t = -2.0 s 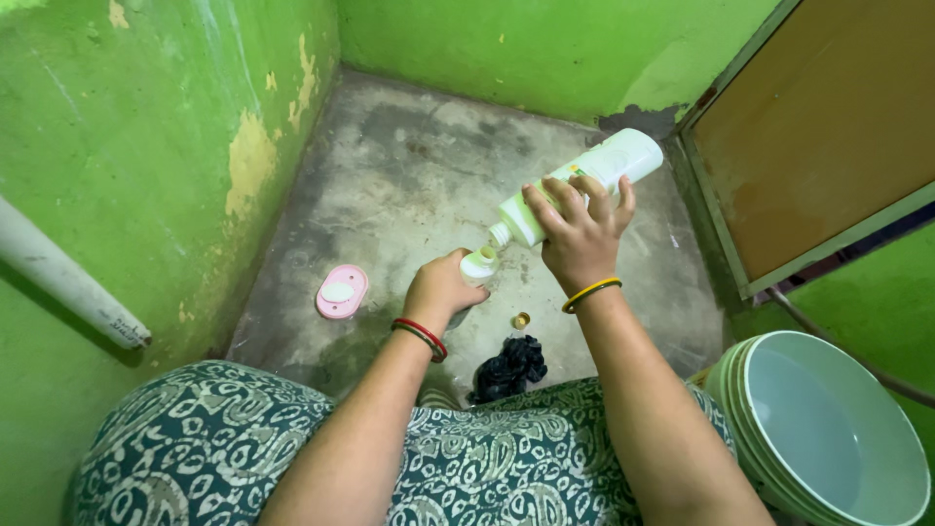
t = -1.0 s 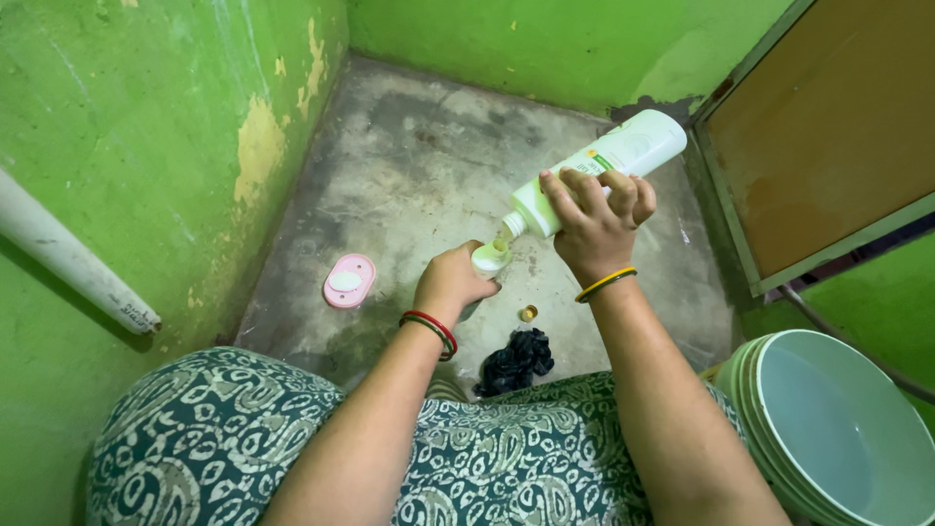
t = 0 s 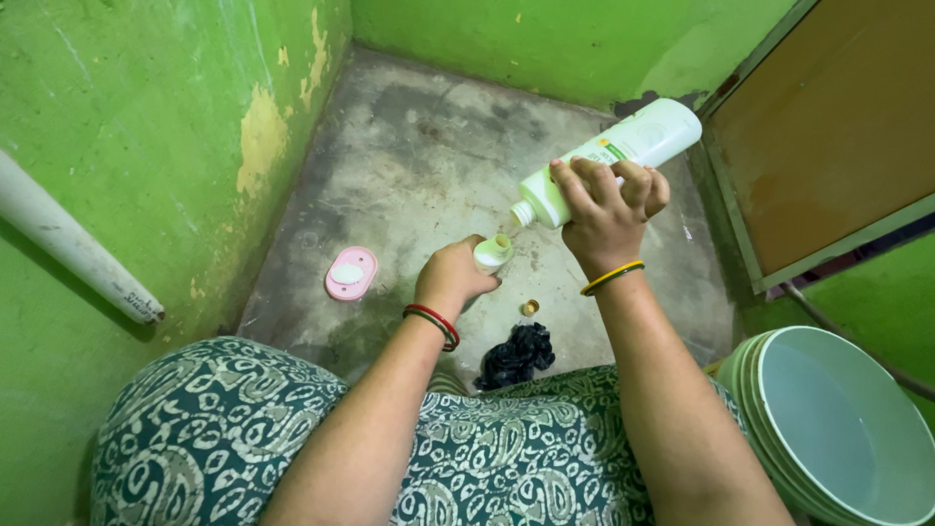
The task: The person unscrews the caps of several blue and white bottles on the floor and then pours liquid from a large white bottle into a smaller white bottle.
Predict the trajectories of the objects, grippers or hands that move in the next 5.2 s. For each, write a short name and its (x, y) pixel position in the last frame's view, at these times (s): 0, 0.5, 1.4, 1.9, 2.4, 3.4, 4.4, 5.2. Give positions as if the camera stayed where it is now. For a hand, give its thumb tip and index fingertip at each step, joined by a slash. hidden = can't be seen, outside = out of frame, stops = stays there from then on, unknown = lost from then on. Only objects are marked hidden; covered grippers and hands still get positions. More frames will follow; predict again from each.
large white shampoo bottle: (609, 162) (612, 161) (616, 154) (621, 152) (624, 152) (625, 146) stops

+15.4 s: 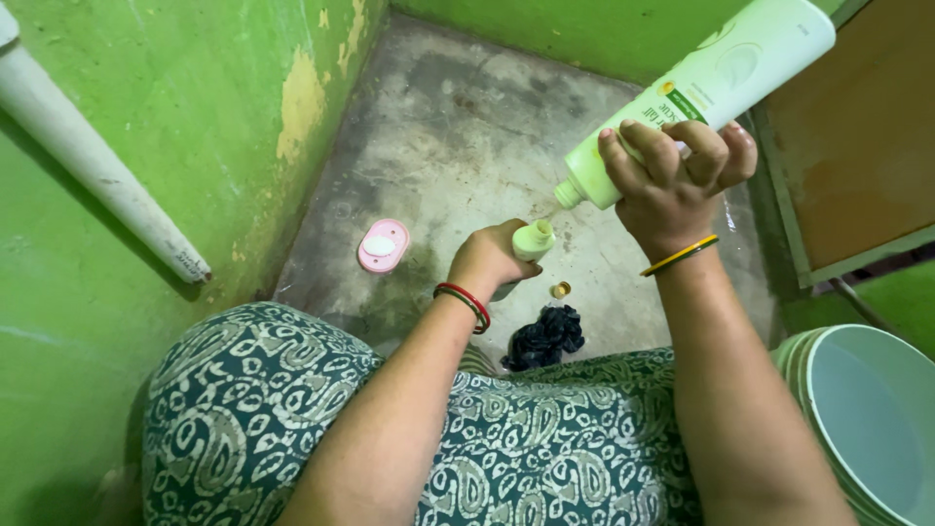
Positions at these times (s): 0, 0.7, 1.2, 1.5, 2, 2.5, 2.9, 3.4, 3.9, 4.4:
large white shampoo bottle: (695, 101) (683, 112) (601, 192) (568, 214) (574, 219) (544, 233) (536, 243) stops
smaller white bottle: (516, 262) (517, 258) (511, 245) (515, 231) (531, 173) (468, 147) (483, 120) (494, 108) (499, 109) (502, 105)
left hand: (540, 273)/(529, 236) (543, 266)/(529, 228) (537, 255)/(522, 221) (544, 231)/(523, 195) (557, 185)/(551, 144) (495, 158)/(514, 141) (508, 142)/(536, 133) (521, 134)/(545, 127) (531, 138)/(549, 133) (536, 139)/(554, 133)
right hand: (628, 151)/(607, 149) (622, 156)/(606, 151) (588, 200)/(584, 179) (552, 218)/(565, 174) (574, 201)/(590, 174) (534, 245)/(537, 211) (517, 250)/(524, 217) stops

